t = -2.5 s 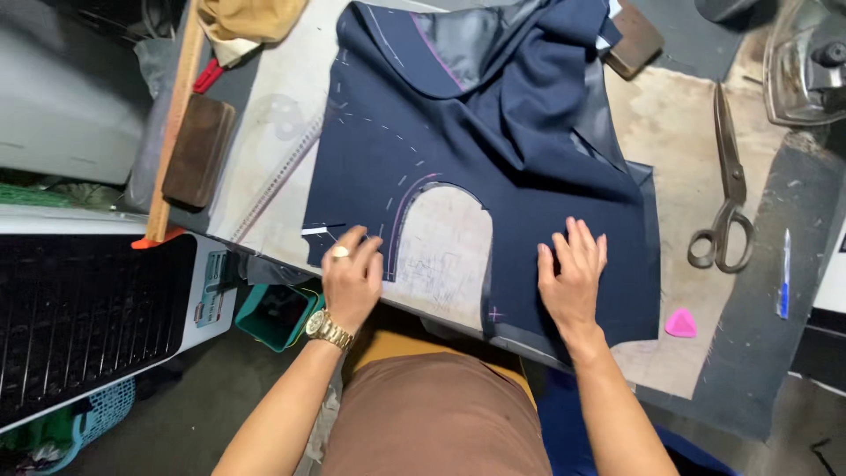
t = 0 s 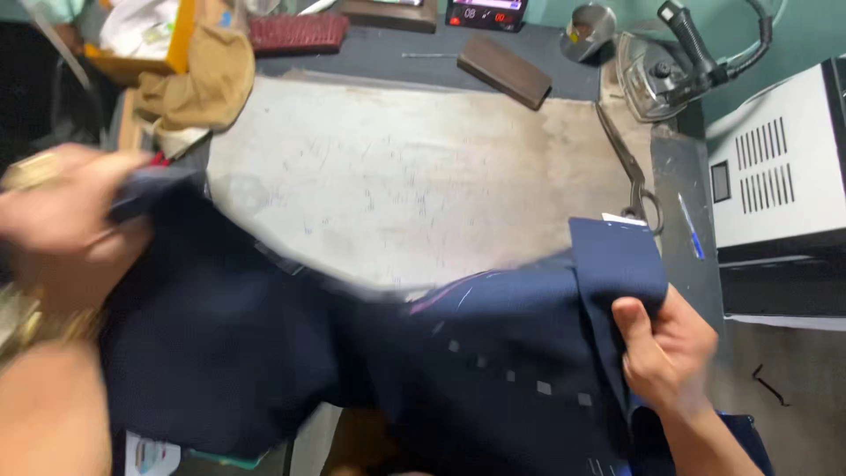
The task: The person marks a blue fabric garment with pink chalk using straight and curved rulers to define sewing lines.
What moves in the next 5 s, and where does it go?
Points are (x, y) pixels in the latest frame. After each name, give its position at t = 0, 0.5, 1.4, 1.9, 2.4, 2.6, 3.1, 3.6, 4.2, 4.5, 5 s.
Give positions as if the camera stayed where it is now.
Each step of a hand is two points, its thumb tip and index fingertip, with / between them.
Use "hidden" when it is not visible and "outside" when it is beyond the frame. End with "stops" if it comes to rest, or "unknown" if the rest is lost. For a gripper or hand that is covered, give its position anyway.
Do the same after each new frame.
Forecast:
navy blue fabric garment: (370, 344) (410, 234) (430, 242) (429, 250) stops
left hand: (180, 183)/(189, 129) (354, 99)/(369, 90) (316, 285)/(282, 284) (303, 258)/(294, 246) (369, 211)/(352, 187) (371, 198)/(358, 172) (418, 144)/(422, 117) (377, 120)/(368, 96) (390, 227)/(379, 196) (413, 250)/(408, 220) (383, 236)/(373, 208)
right hand: (625, 297)/(620, 309) (545, 175)/(540, 169) (566, 278)/(564, 284) (577, 244)/(591, 232) (515, 265)/(529, 244) (521, 250)/(534, 233) (514, 206)/(523, 192) (535, 217)/(545, 201) (501, 245)/(511, 226) (456, 269)/(458, 252) (499, 236)/(506, 219)

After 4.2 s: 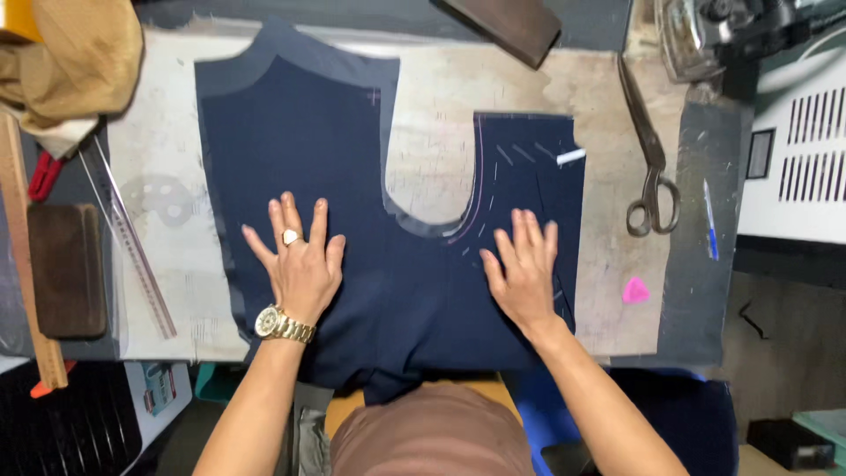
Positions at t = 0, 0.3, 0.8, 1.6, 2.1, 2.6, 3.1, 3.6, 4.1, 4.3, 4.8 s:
translucent curved ruler: hidden hidden hidden outside outside outside outside outside (267, 361) (339, 299) (345, 239)
left hand: (343, 236)/(326, 199) (373, 261)/(365, 224) (336, 245)/(321, 210) (319, 188)/(297, 149) (279, 210)/(251, 181) outside outside outside (287, 360)/(291, 332) (336, 291)/(338, 275) (337, 201)/(329, 201)
right hand: (478, 251)/(491, 229) (423, 284)/(425, 263) (476, 239)/(486, 217) (499, 226)/(514, 206) (501, 225)/(515, 208) (382, 101)/(376, 77) (360, 80)/(371, 69) (225, 258)/(228, 267) (373, 451)/(378, 463) (391, 431)/(396, 446) (628, 300)/(636, 302)

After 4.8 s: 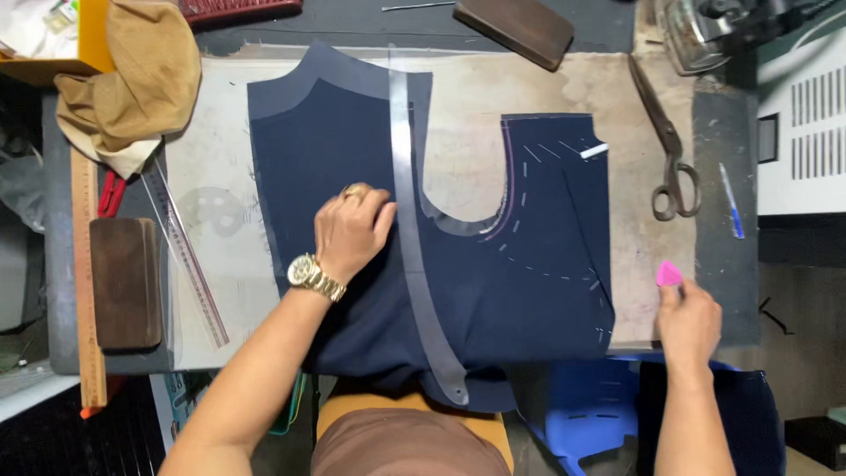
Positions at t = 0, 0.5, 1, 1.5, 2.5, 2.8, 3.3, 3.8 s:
translucent curved ruler: (407, 231) (406, 220) (407, 213) (410, 197) stops
pink triangular tailor's chalk: (669, 274) (675, 288) (541, 258) (468, 257) (446, 271) (445, 272) (440, 277) (438, 281)
left hand: (391, 201)/(384, 202) (410, 219)/(405, 181) (410, 196)/(406, 155) stops
right hand: (666, 286)/(673, 288) (661, 280)/(673, 279) (529, 251)/(530, 251) (458, 253)/(454, 245) (439, 265)/(440, 272) (438, 267)/(437, 270) (433, 273)/(434, 275) (431, 278)/(434, 280)

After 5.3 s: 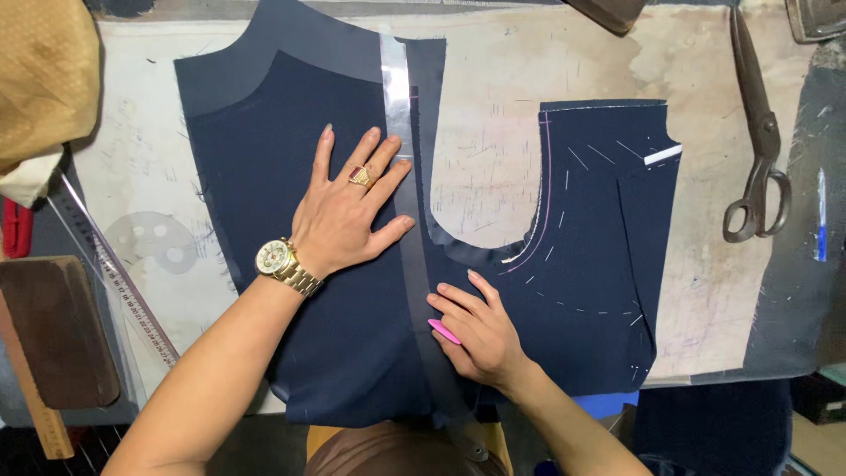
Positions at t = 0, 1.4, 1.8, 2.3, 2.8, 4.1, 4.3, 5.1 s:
translucent curved ruler: (410, 241) (412, 262) stops
pink triangular tailor's chalk: (444, 331) (718, 226) (698, 242) (720, 253) (578, 291) (444, 376) stops
right hand: (429, 326)/(435, 324) (715, 232)/(700, 215) (693, 243)/(677, 231) (714, 255)/(708, 243) (578, 291)/(568, 271) (438, 380)/(438, 369) stops

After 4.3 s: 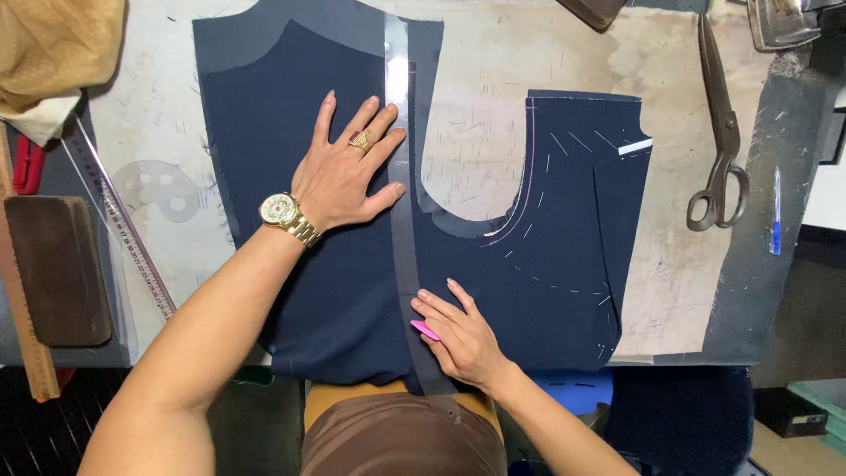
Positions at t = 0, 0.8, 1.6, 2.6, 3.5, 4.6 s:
left hand: (404, 184)/(405, 130) (405, 185)/(406, 130) (406, 186)/(403, 129) (406, 185)/(403, 131) (406, 185)/(406, 131) (416, 189)/(400, 111)
right hand: (419, 334)/(419, 324) (420, 331)/(419, 322) (428, 328)/(417, 318) (428, 328)/(417, 317) (421, 331)/(419, 322) (424, 325)/(414, 308)

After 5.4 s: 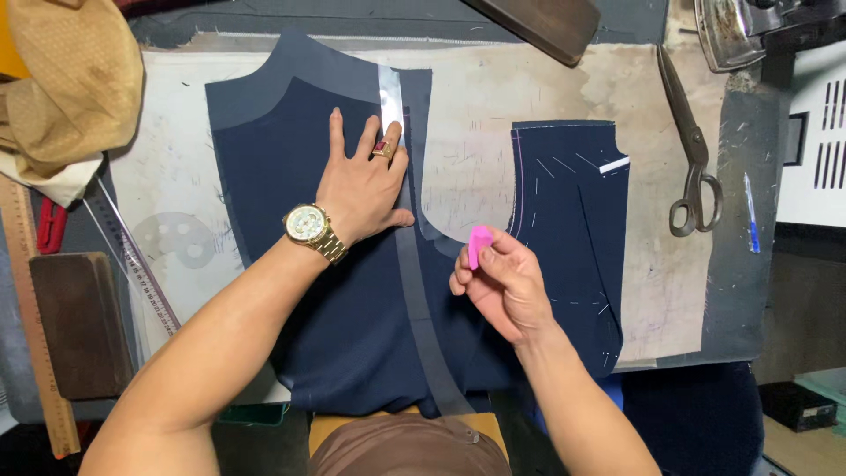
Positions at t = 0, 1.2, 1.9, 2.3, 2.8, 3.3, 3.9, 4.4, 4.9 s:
translucent curved ruler: (407, 251) (408, 250) (406, 251) (408, 250) (407, 250) (407, 250) (397, 273) (385, 279) (380, 297)
pink triangular tailor's chalk: (478, 243) (416, 104) (417, 158) (417, 116) (411, 127) (419, 212) (447, 312) (416, 313) (418, 311)
left hand: (413, 223)/(400, 151) (412, 223)/(400, 153) (411, 223)/(400, 153) (412, 224)/(398, 150) (413, 224)/(398, 145) (416, 225)/(397, 146) (386, 306)/(382, 293) (401, 344)/(368, 317) (404, 403)/(412, 406)
right hand: (480, 251)/(470, 241) (415, 107)/(415, 103) (417, 169)/(415, 168) (420, 122)/(417, 119) (408, 127)/(415, 148) (414, 216)/(425, 236) (452, 314)/(452, 316) (425, 313)/(425, 318) (426, 310)/(427, 318)

